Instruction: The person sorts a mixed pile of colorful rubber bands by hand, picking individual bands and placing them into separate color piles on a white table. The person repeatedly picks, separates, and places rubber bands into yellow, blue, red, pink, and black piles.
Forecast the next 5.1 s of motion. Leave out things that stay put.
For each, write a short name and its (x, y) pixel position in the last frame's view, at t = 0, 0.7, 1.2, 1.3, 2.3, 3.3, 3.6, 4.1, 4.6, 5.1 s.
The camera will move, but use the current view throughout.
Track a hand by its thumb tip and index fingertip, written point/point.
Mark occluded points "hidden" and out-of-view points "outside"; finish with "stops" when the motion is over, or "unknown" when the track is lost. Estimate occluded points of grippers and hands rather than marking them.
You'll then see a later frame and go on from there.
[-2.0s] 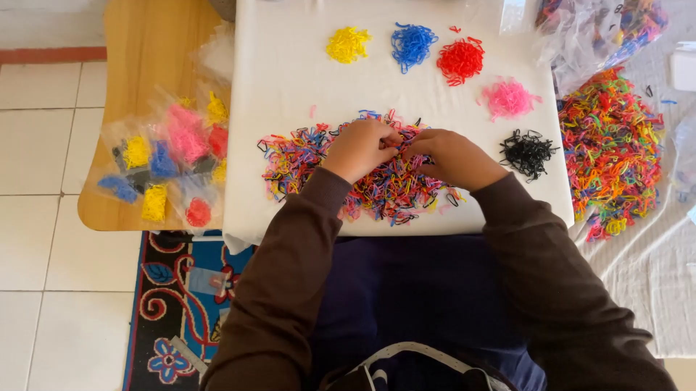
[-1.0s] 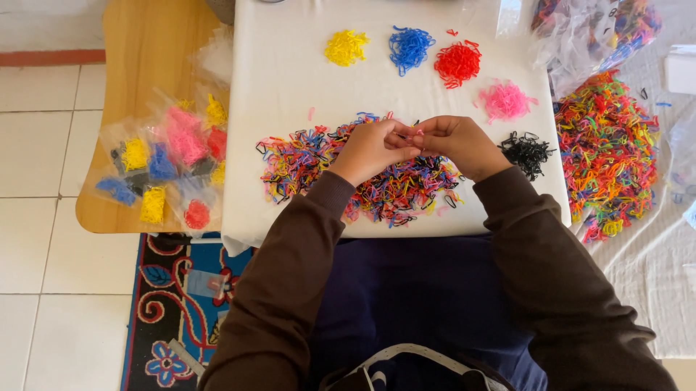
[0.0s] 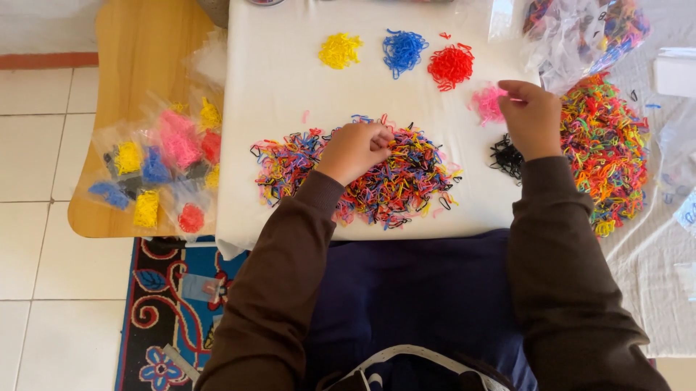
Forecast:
red rubber band: hidden hidden hidden hidden (401, 126) (397, 129) (398, 127) (413, 91) stops
pink rubber band: hidden hidden hidden hidden (394, 126) (391, 128) (390, 125) (385, 127) (399, 120) (485, 99)
left hand: (388, 152)/(391, 141) (377, 182)/(376, 143) (371, 142)/(369, 132) (369, 143)/(368, 133) (397, 141)/(393, 121) (390, 133)/(395, 125) (384, 127)/(391, 122) (382, 126)/(386, 122) (396, 123)/(396, 117) (390, 117)/(391, 111)
right hand: (503, 100)/(501, 84) (407, 164)/(405, 152) (418, 138)/(415, 130) (408, 134)/(401, 121) (400, 131)/(398, 124) (395, 134)/(397, 129) (400, 125)/(397, 125) (455, 85)/(462, 69) (396, 130)/(399, 116) (487, 101)/(490, 93)

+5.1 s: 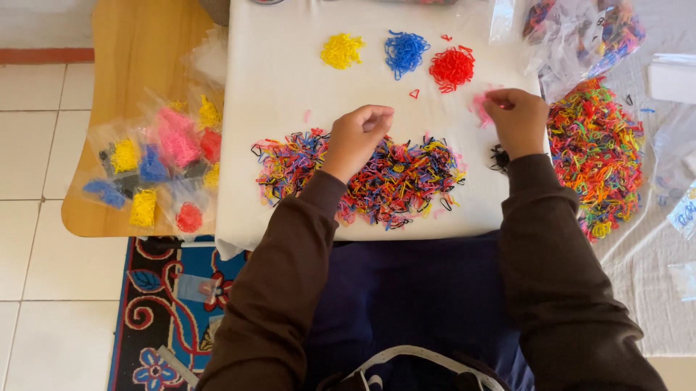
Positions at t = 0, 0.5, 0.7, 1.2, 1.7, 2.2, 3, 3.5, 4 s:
pink rubber band: hidden hidden hidden (398, 130) (397, 129) (403, 125) (402, 122) (430, 107) (498, 97)
left hand: (391, 118)/(392, 112) (360, 133)/(357, 118) (362, 149)/(356, 127) (389, 148)/(387, 120) (393, 134)/(394, 122) (405, 142)/(397, 123) (398, 128)/(398, 121) (392, 127)/(393, 124) (384, 131)/(385, 127)
right hand: (486, 102)/(489, 95) (484, 104)/(485, 90) (439, 134)/(435, 125) (404, 134)/(404, 127) (401, 131)/(402, 127) (406, 123)/(404, 120) (406, 121)/(407, 116) (437, 100)/(439, 98) (500, 101)/(501, 93)

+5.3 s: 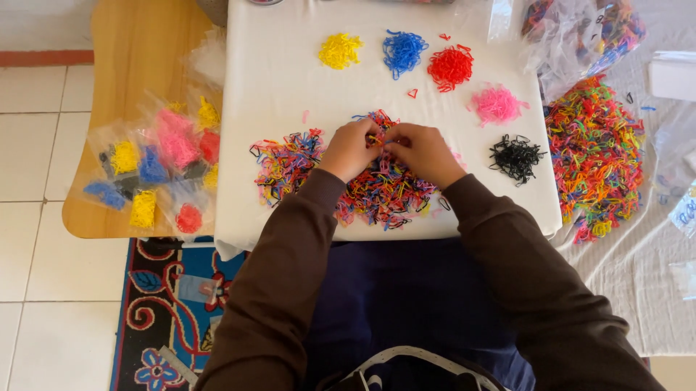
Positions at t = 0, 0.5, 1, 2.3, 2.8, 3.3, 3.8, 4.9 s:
clump of multicolored rubber bands: (378, 135) (389, 121) (383, 124) hidden hidden hidden hidden hidden
small bunch of blue rubber bands: hidden hidden (409, 129) (408, 128) (401, 129) (410, 133) (406, 132) (391, 143)
left hand: (385, 148)/(379, 132) (379, 122)/(388, 107) (370, 105)/(384, 101) (397, 135)/(397, 117) (406, 140)/(400, 124) (387, 124)/(389, 114) (405, 138)/(409, 125) (376, 113)/(377, 114)
right hand: (388, 148)/(384, 142) (411, 126)/(403, 117) (419, 123)/(404, 114) (410, 124)/(408, 117) (402, 126)/(407, 120) (415, 132)/(406, 110) (412, 128)/(413, 106) (383, 153)/(380, 135)

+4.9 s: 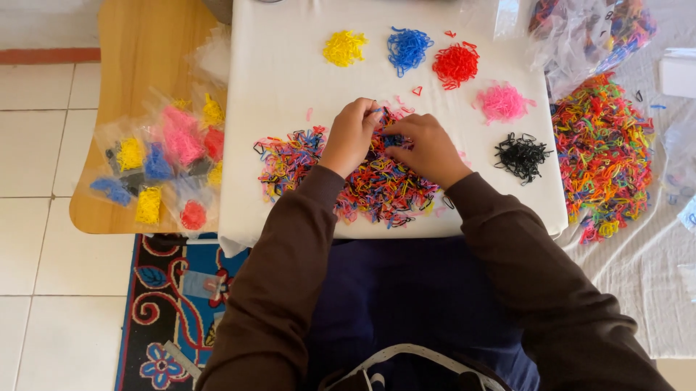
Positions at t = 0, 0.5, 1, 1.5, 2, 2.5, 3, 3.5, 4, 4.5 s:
small bunch of blue rubber bands: (394, 140) (401, 120) (399, 118) (398, 117) (398, 117) (397, 117) (410, 112) (411, 127) (417, 127) (430, 135)
left hand: (378, 110)/(379, 111) (381, 107)/(381, 110) (387, 111)/(387, 113) (393, 112)/(391, 111) (395, 111)/(392, 111) (395, 109)/(390, 110) (390, 107)/(384, 109) (405, 118)/(402, 115) (397, 115)/(409, 107) (390, 150)/(396, 137)
right hand: (386, 150)/(382, 132) (405, 120)/(400, 114) (407, 118)/(407, 109) (400, 121)/(405, 115) (396, 123)/(403, 119) (397, 123)/(402, 118) (414, 112)/(417, 107) (431, 108)/(415, 110) (433, 104)/(421, 110) (424, 115)/(418, 119)

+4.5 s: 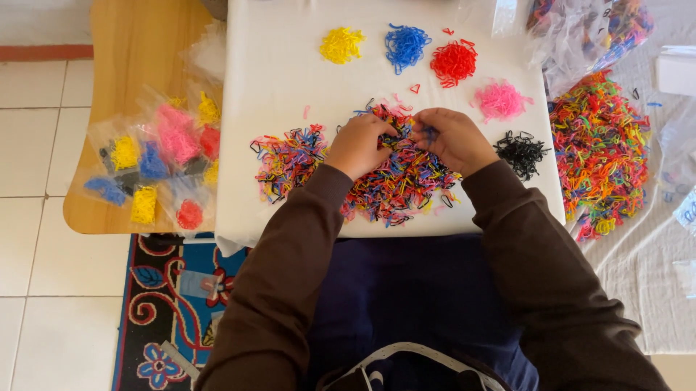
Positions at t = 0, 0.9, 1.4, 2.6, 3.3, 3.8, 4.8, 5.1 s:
left hand: (388, 149)/(394, 136) (400, 142)/(393, 113) (391, 130)/(391, 116) (395, 126)/(394, 125) (394, 166)/(403, 161) (390, 137)/(389, 128) (393, 139)/(392, 129) (396, 138)/(395, 128)
right hand: (422, 114)/(416, 118) (408, 120)/(401, 117) (404, 125)/(397, 117) (415, 115)/(409, 119) (436, 104)/(432, 105) (415, 119)/(410, 121) (411, 123)/(415, 118) (394, 133)/(399, 121)

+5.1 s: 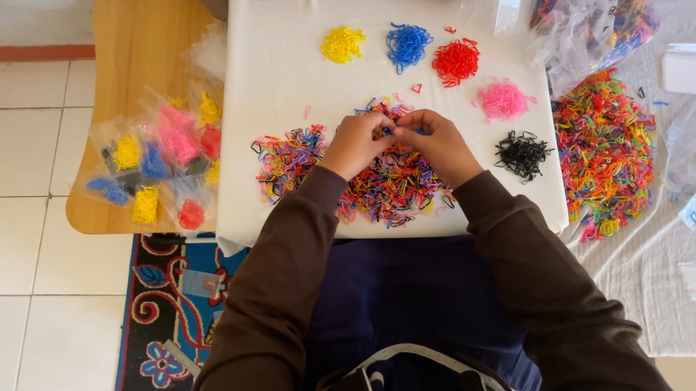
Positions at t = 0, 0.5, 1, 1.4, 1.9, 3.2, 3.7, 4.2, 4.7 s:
small bunch of blue rubber bands: (420, 133) (406, 133) (416, 131) (409, 133) (420, 130) (424, 126) (473, 74) stops
left hand: (396, 138)/(395, 129) (396, 141)/(390, 124) (396, 139)/(394, 126) (400, 141)/(397, 128) (394, 137)/(393, 131) (390, 150)/(389, 139) (422, 187)/(410, 163) (433, 195)/(419, 170) (386, 155)/(377, 133)
right hand: (395, 133)/(399, 122) (403, 120)/(406, 121) (410, 116)/(412, 119) (409, 117)/(413, 118) (422, 106)/(416, 112) (428, 109)/(422, 112) (497, 45)/(470, 55) (486, 17)/(463, 45) (470, 126)/(467, 115)

